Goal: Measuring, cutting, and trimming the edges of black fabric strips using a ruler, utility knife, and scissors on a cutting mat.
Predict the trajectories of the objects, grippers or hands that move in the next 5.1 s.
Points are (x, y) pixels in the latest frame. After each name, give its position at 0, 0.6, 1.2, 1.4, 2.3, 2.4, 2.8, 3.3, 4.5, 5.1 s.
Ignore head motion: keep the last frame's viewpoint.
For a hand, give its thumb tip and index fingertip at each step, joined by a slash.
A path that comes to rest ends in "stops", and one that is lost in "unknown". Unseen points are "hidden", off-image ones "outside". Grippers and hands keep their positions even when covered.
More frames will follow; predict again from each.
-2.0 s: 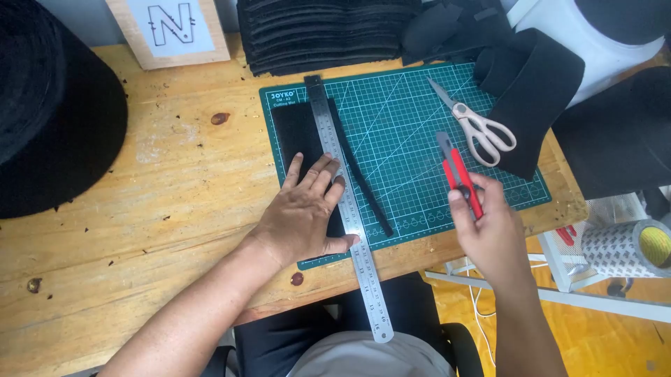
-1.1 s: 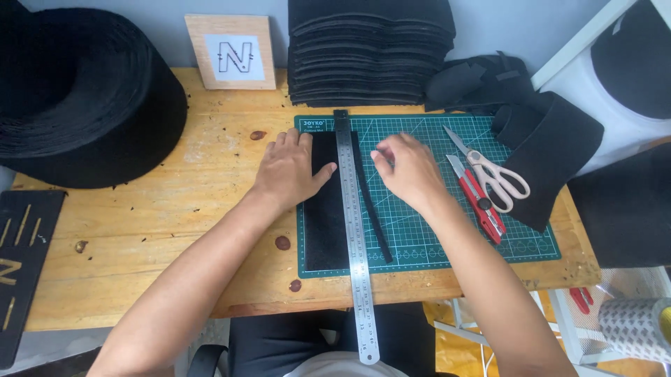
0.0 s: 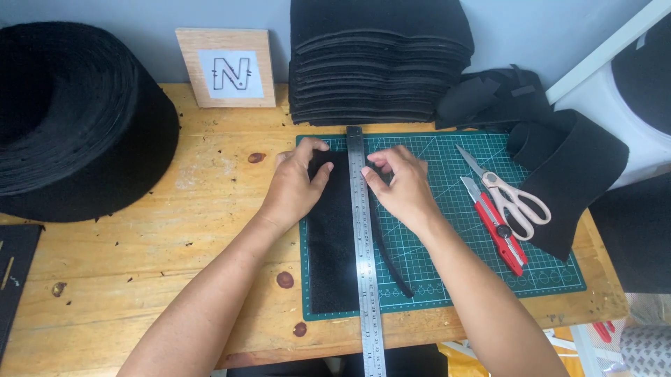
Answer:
steel ruler: (364, 251) (381, 250) (410, 248) (410, 253) stops
pale pink scissors: (501, 191) (501, 191) (501, 191) (501, 191) (501, 191) (501, 191) (501, 191) (501, 191) (519, 172) (402, 208)
rectangular black fabric piece: (334, 230) (336, 227) (328, 228) (333, 234) (341, 254) (341, 253) (350, 250) (351, 246) (348, 246) (343, 242)
thin black fabric offcut: (380, 236) (380, 236) (384, 213) (382, 211) hidden hidden hidden (395, 213) (367, 222) (343, 210)
left hand: (328, 170)/(326, 150) (320, 159)/(315, 134) (313, 160)/(314, 148) (323, 167)/(322, 153) (348, 186)/(355, 170) (347, 185)/(353, 169) (350, 187)/(354, 165) (344, 178)/(352, 160) (332, 166)/(335, 168) (323, 158)/(330, 159)
right hand: (366, 173)/(369, 160) (359, 187)/(373, 150) (395, 172)/(404, 153) (375, 175)/(378, 155) (372, 185)/(370, 175) (374, 184)/(373, 175) (361, 191)/(365, 177) (441, 166)/(444, 156) (520, 189)/(535, 187) (453, 226)/(404, 196)

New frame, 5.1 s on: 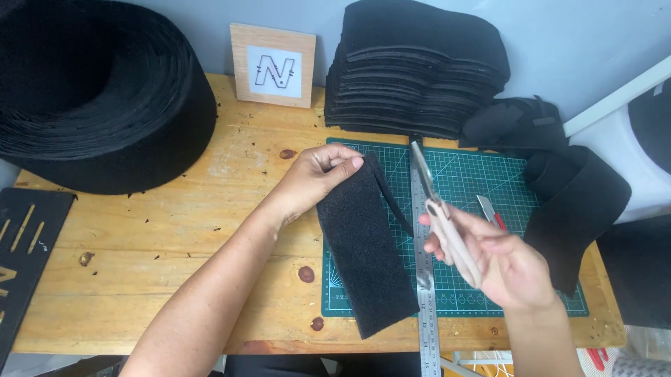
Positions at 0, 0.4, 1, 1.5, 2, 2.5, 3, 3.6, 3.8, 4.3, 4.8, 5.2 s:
pale pink scissors: (440, 217) (430, 257) (413, 240) (401, 218) stops
rectangular black fabric piece: (366, 245) (367, 247) (366, 248) (370, 253) (371, 260) (371, 262) (371, 262) (368, 265) stops
left hand: (361, 162)/(366, 164) (363, 166)/(368, 166) (367, 169)/(371, 169) (374, 175)/(372, 178) (377, 184)/(380, 183) (377, 186)/(381, 185) (380, 189)/(384, 188) (380, 194)/(385, 194) (381, 196)/(386, 195) stops
right hand: (483, 239)/(435, 207) (435, 293)/(416, 261) (417, 280)/(403, 247) (404, 258)/(395, 221) (400, 254)/(392, 223) (401, 252)/(390, 224) stops

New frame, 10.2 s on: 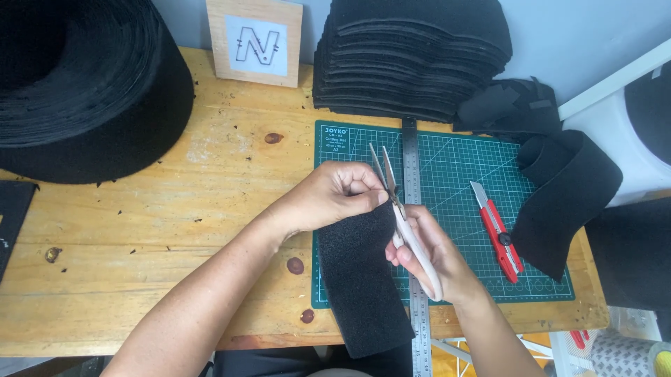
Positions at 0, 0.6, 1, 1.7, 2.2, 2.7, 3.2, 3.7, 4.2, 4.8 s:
pale pink scissors: (399, 214) (400, 213) (415, 204) (440, 157) (435, 162) (429, 154) (426, 153) (428, 155) (438, 149) (434, 160)
rectangular black fabric piece: (360, 266) (357, 264) (358, 259) (368, 219) (361, 225) (356, 223) (348, 214) (341, 211) (347, 226) (352, 253)
left hand: (381, 200)/(385, 201) (379, 196)/(386, 197) (374, 182)/(381, 178) (348, 145)/(359, 110) (369, 152)/(372, 139) (364, 148)/(368, 136) (353, 135)/(358, 127) (349, 135)/(351, 131) (361, 156)/(362, 144) (395, 191)/(396, 171)
right hand: (398, 250)/(387, 222) (402, 247)/(390, 221) (410, 240)/(402, 205) (395, 184)/(426, 161) (396, 187)/(420, 165) (420, 182)/(439, 157) (415, 184)/(428, 154) (425, 183)/(438, 154) (408, 182)/(423, 150) (399, 193)/(420, 164)

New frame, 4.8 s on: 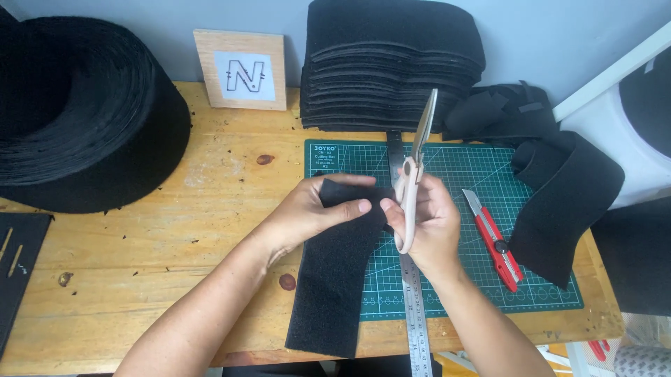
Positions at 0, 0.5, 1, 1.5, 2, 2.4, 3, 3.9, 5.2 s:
pale pink scissors: (412, 171) (394, 171) (384, 183) (373, 190) (370, 191) (369, 191) (369, 193) (370, 197) (410, 166)
rectangular black fabric piece: (335, 266) (335, 250) (328, 240) (331, 235) (333, 238) (335, 238) (335, 240) (334, 245) (341, 249)
left hand: (371, 203)/(374, 183) (347, 179)/(350, 169) (346, 174)/(347, 161) (345, 174)/(346, 157) (347, 177)/(348, 164) (348, 177)/(348, 165) (349, 175)/(349, 167) (353, 181)/(354, 172) (349, 180)/(350, 176)
right hand: (380, 204)/(399, 175) (376, 205)/(392, 173) (373, 217)/(383, 169) (371, 220)/(380, 174) (368, 221)/(374, 176) (366, 222)/(373, 177) (364, 223)/(372, 182) (360, 231)/(369, 186) (383, 202)/(394, 167)

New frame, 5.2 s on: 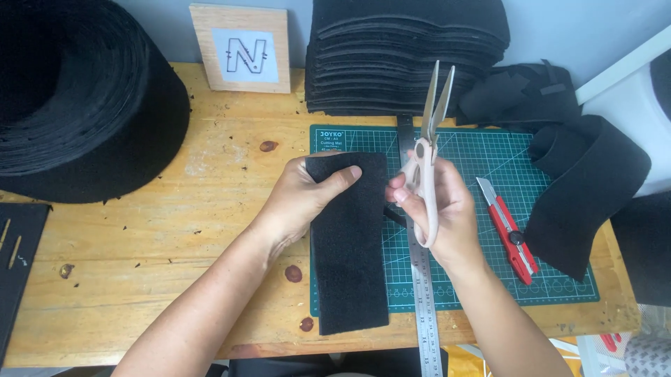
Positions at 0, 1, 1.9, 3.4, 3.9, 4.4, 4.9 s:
pale pink scissors: (425, 154) (423, 157) (392, 171) (378, 183) stops
rectangular black fabric piece: (349, 242) (327, 226) (314, 235) (309, 226) stops
left hand: (358, 169)/(359, 164) (345, 154)/(355, 143) (357, 172)/(363, 164) stops
right hand: (394, 193)/(406, 155) (392, 193)/(409, 163) (375, 209)/(385, 176) (379, 212)/(387, 169) (377, 213)/(385, 171) (372, 213)/(382, 175) (372, 215)/(381, 178)

